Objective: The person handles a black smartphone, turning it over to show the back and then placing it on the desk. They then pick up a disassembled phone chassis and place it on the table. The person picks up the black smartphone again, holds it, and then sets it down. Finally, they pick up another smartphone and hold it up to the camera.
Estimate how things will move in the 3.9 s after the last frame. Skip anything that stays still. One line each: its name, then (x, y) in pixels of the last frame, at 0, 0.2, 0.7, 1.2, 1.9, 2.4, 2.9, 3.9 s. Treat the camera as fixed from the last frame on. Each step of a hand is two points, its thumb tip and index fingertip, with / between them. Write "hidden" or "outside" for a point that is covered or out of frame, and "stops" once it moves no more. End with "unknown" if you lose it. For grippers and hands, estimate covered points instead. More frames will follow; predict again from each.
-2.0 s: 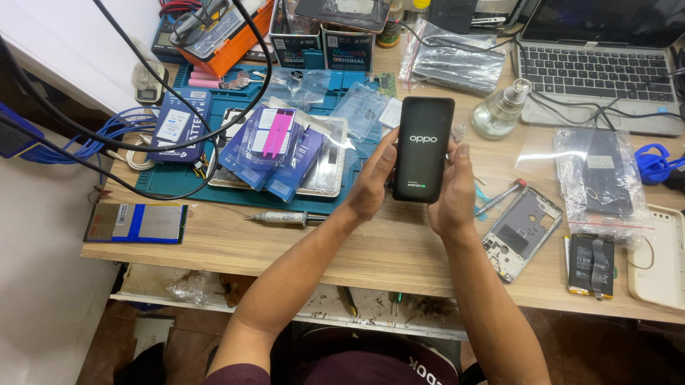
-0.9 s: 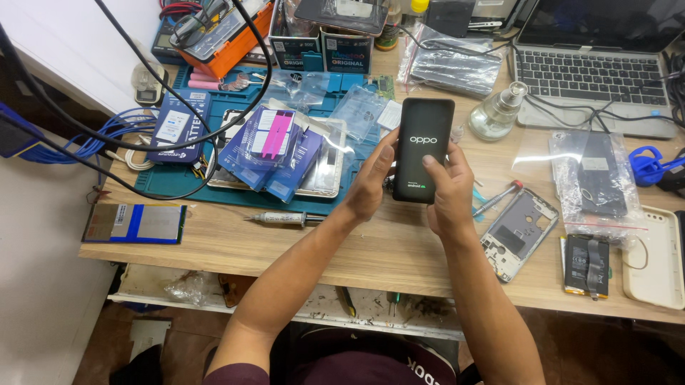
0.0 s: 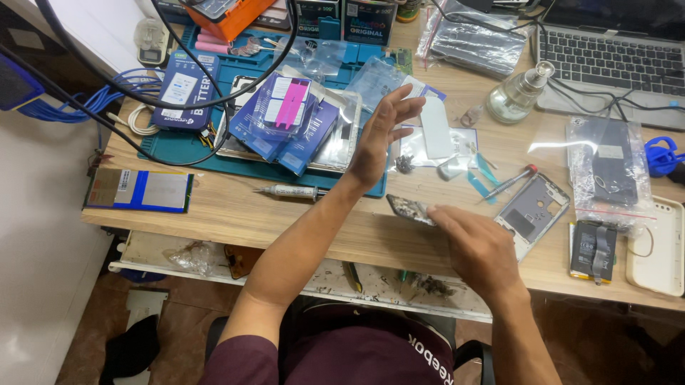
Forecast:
black OPPO smartphone with exposed back: (420, 212) (418, 227) (418, 228) (416, 226) stops
left hand: (384, 111)/(411, 91) (379, 107)/(409, 89) (356, 94)/(394, 79) (356, 94)/(393, 79) (360, 96)/(396, 82) (361, 95)/(396, 83) (398, 103)/(404, 109) (526, 364)/(599, 366)
right hand: (447, 229)/(432, 221) (433, 244)/(416, 233) (432, 242)/(413, 235) (423, 253)/(411, 235) (420, 252)/(411, 233) (417, 250)/(412, 231) (420, 252)/(424, 234) (433, 248)/(437, 237)

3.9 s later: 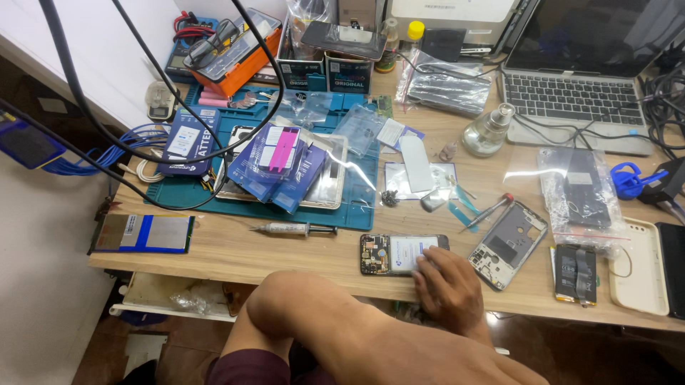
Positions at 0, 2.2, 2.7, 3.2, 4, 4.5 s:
dark smartphone with purple-tinted screen and charging cable: (342, 40) (328, 29) (330, 25) (346, 16) (397, 78) (391, 85)
right hand: (418, 277)/(421, 266) (337, 63)/(340, 20) (341, 62)/(343, 10) (343, 68)/(369, 9) (379, 98)/(416, 78) (420, 90)/(411, 87)

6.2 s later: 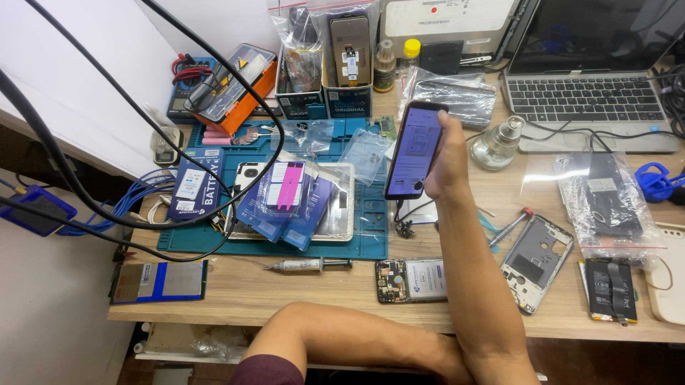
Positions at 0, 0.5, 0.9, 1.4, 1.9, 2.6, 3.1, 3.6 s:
dark smartphone with purple-tinted screen and charging cable: (415, 151) (403, 148) (401, 148) stops
left hand: outside/(485, 383) outside/(493, 382) outside/(498, 376) outside/(491, 373) outside/(498, 375) (486, 384)/(493, 376) outside/(492, 373) outside/(495, 371)
right hand: (446, 118)/(416, 120) (429, 127)/(416, 129) (419, 138)/(413, 129) (415, 139)/(410, 128) (410, 143)/(407, 126) (412, 148)/(407, 126) (414, 148)/(403, 125) (417, 137)/(400, 120)

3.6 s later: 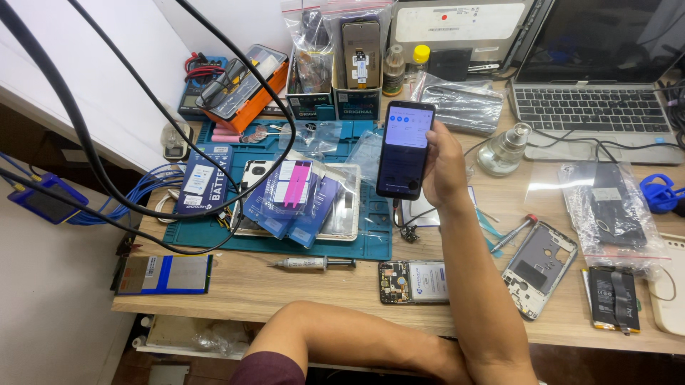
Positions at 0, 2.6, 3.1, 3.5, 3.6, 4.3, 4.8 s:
dark smartphone with purple-tinted screen and charging cable: (406, 150) (385, 73) (372, 80) stops
right hand: (427, 140)/(410, 123) (351, 15)/(367, 40) (333, 25)/(366, 63) (342, 24)/(358, 57) (351, 50)/(365, 69) (453, 282)/(443, 253) (453, 321)/(436, 266)

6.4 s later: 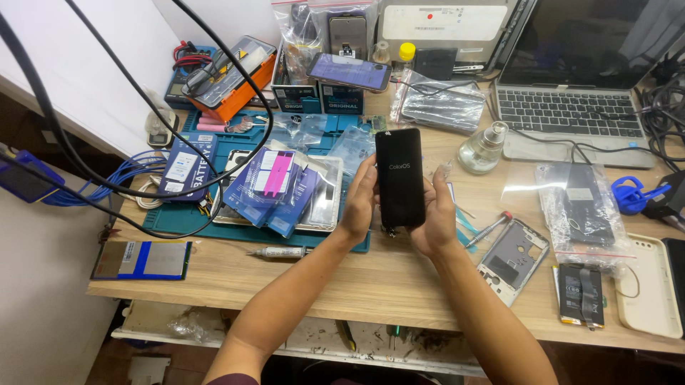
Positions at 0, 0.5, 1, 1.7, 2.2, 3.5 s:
black OPPO smartphone with exposed back: (400, 178) (385, 190) (394, 183) (414, 177) (423, 177) (424, 172)
left hand: (372, 175)/(384, 157) (365, 164)/(359, 152) (340, 155)/(346, 163) (381, 361)/(377, 363) (381, 334)/(372, 331) (402, 212)/(412, 170)
right hand: (441, 179)/(396, 175) (426, 184)/(378, 187) (441, 181)/(390, 181) (457, 177)/(406, 174) (469, 180)/(413, 173) (470, 181)/(431, 166)

